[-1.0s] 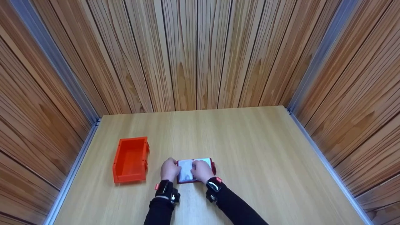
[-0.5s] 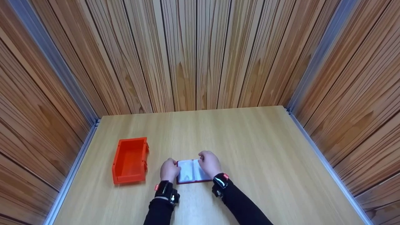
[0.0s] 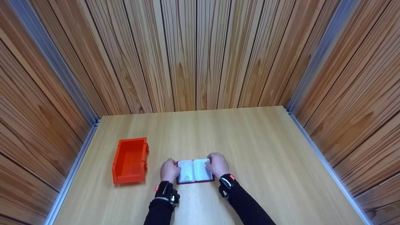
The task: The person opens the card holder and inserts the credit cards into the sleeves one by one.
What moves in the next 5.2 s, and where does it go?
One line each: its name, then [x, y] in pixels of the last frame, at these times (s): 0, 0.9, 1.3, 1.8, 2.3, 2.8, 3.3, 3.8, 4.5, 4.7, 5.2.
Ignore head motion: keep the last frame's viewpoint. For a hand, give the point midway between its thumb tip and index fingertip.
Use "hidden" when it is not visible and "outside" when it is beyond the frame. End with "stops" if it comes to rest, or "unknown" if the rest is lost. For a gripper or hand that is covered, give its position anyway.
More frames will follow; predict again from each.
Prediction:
red card holder: [194, 171] [195, 171] [196, 171] [196, 171] [196, 170] [203, 170] stops
left hand: [180, 167] [180, 168] [179, 167] [180, 168] [183, 164] [195, 160] [209, 163] [210, 168] [210, 167] [208, 166] [205, 169]
right hand: [210, 161] [220, 165] stops

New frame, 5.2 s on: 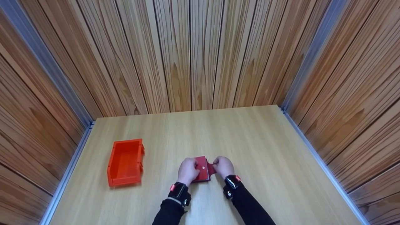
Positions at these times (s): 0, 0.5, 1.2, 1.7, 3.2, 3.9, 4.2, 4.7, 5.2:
right hand: [217, 166] [217, 165] [217, 166] [211, 166] [208, 167] [207, 163] stops

